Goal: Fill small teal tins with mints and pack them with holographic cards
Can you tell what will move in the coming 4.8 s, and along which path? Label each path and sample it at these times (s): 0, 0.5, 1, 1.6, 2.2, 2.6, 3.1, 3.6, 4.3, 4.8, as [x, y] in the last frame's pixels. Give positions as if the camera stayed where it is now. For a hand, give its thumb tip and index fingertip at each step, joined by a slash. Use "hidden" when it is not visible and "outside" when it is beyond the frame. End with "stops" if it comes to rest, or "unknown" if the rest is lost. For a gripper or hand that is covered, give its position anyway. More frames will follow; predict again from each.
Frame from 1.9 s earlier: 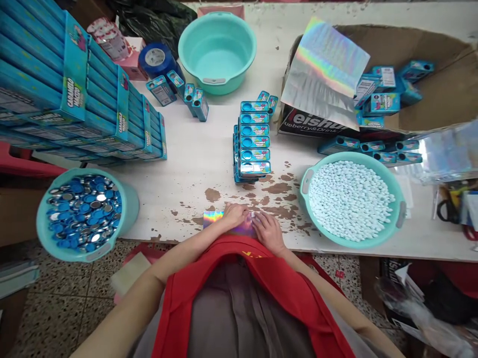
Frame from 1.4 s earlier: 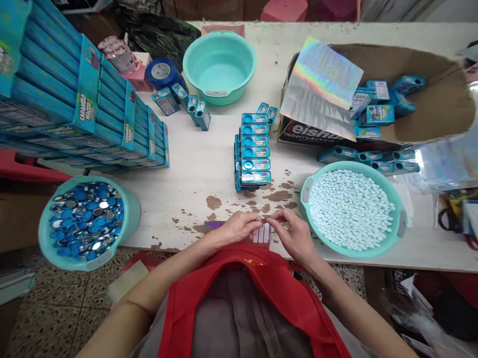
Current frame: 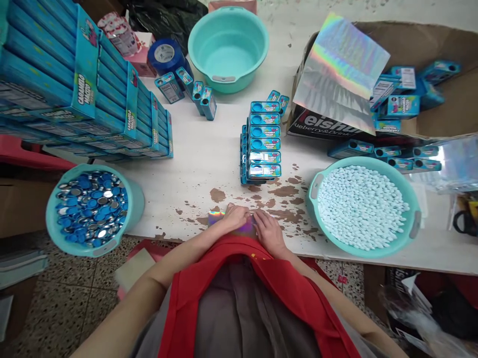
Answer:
small holographic sticker: hidden hidden hidden hidden [261, 218] [260, 166] [257, 147] [263, 143] [263, 143] hidden
small holographic sticker: hidden hidden hidden hidden hidden hidden hidden hidden [252, 216] [255, 133]
left hand: [247, 214]/[246, 219] [246, 213]/[246, 218] [246, 212]/[246, 218] [246, 213]/[247, 218] [258, 217]/[261, 214] [252, 170]/[255, 168] [244, 144]/[242, 143] [244, 215]/[242, 217] [248, 212]/[254, 210] [248, 128]/[249, 124]
right hand: [255, 224]/[251, 214] [255, 226]/[249, 215] [249, 227]/[250, 212] [252, 225]/[251, 214] [266, 224]/[266, 227] [270, 168]/[272, 171] [266, 139]/[279, 131] [264, 208]/[261, 204] [258, 220]/[261, 225] [266, 129]/[268, 133]

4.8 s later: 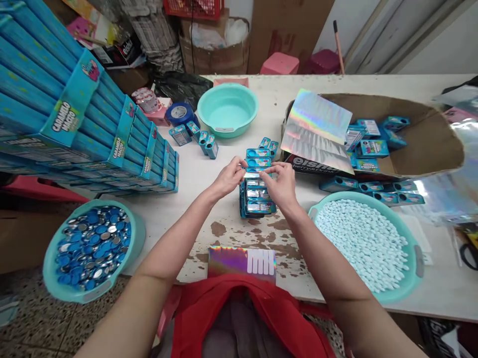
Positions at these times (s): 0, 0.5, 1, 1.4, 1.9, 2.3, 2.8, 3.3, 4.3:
small holographic sticker: hidden hidden hidden hidden hidden hidden hidden [257, 232] [255, 162]
left hand: [246, 171]/[247, 168] [252, 185]/[248, 173] [241, 247]/[239, 253] [240, 244]/[237, 250] [240, 246]/[239, 252] [240, 245]/[240, 250] [240, 245]/[240, 251] [251, 235]/[252, 242] [250, 170]/[246, 161]
right hand: [262, 171]/[263, 174] [262, 167]/[273, 165] [249, 254]/[246, 247] [249, 260]/[249, 263] [246, 257]/[242, 248] [247, 260]/[244, 251] [249, 262]/[250, 265] [263, 230]/[267, 225] [261, 157]/[273, 153]

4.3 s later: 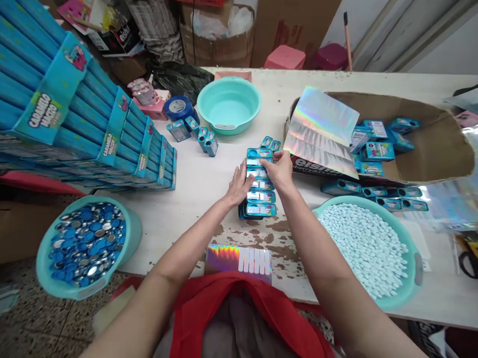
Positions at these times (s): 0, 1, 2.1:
left hand: [250, 171]/[246, 161] [232, 247]/[229, 256] [241, 200]/[239, 203]
right hand: [262, 158]/[274, 154] [238, 260]/[236, 253] [256, 193]/[261, 197]

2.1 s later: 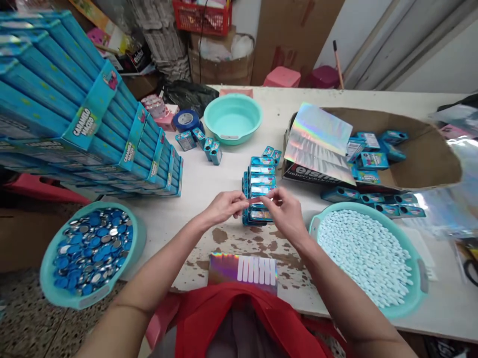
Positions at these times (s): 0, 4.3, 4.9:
row of small teal tins: [262, 186] [184, 179] [188, 194]
left hand: [249, 204]/[246, 208] [126, 285]/[134, 281] unknown
right hand: [263, 197]/[267, 202] [181, 163]/[186, 161] [183, 178]/[189, 177]

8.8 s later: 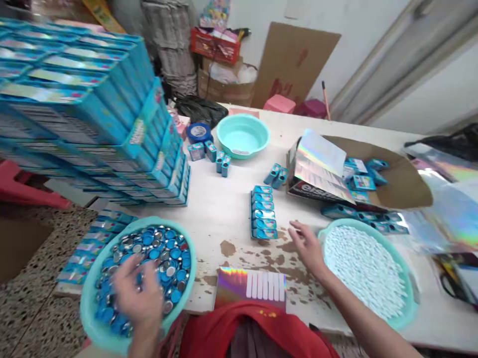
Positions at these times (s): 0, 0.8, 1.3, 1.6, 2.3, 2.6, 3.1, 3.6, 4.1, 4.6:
small holographic sticker: hidden hidden hidden [253, 275] [263, 231] [264, 231] [267, 233] [267, 233] hidden hidden
small holographic sticker: hidden hidden hidden hidden hidden hidden hidden [247, 282] [262, 225] [267, 223]
left hand: [152, 262]/[138, 253] [242, 269]/[238, 276] [241, 267]/[240, 270] [253, 282]/[253, 278] [252, 228]/[255, 225] [268, 245]/[258, 229] [235, 268]/[235, 271] [240, 265]/[241, 258] [254, 224]/[257, 220] [242, 235]/[243, 233]
right hand: [289, 230]/[287, 223] [249, 276]/[243, 266] [251, 284]/[250, 286] [259, 274]/[260, 279] [271, 230]/[278, 229] [271, 227]/[279, 227] [239, 285]/[235, 270] [250, 279]/[255, 282] [268, 223]/[270, 224] [280, 228]/[282, 221]

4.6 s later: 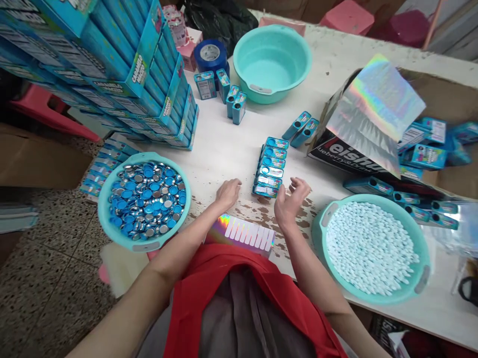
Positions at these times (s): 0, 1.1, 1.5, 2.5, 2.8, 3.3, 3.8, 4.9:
small holographic sticker: hidden [250, 199] [267, 168] [270, 171] [270, 171] [270, 171] hidden hidden
small holographic sticker: hidden hidden hidden hidden hidden [242, 200] [268, 160] [271, 162]
left hand: [240, 189]/[242, 188] [246, 200]/[247, 203] [259, 166]/[261, 164] [218, 214]/[219, 218] [219, 213]/[219, 217] [238, 203]/[235, 209] [263, 157]/[264, 156] [214, 214]/[213, 222]
right hand: [281, 188]/[286, 181] [255, 196]/[256, 199] [273, 169]/[279, 169] [225, 217]/[224, 207] [221, 226]/[219, 223] [249, 198]/[248, 201] [276, 160]/[278, 160] [217, 224]/[213, 215]

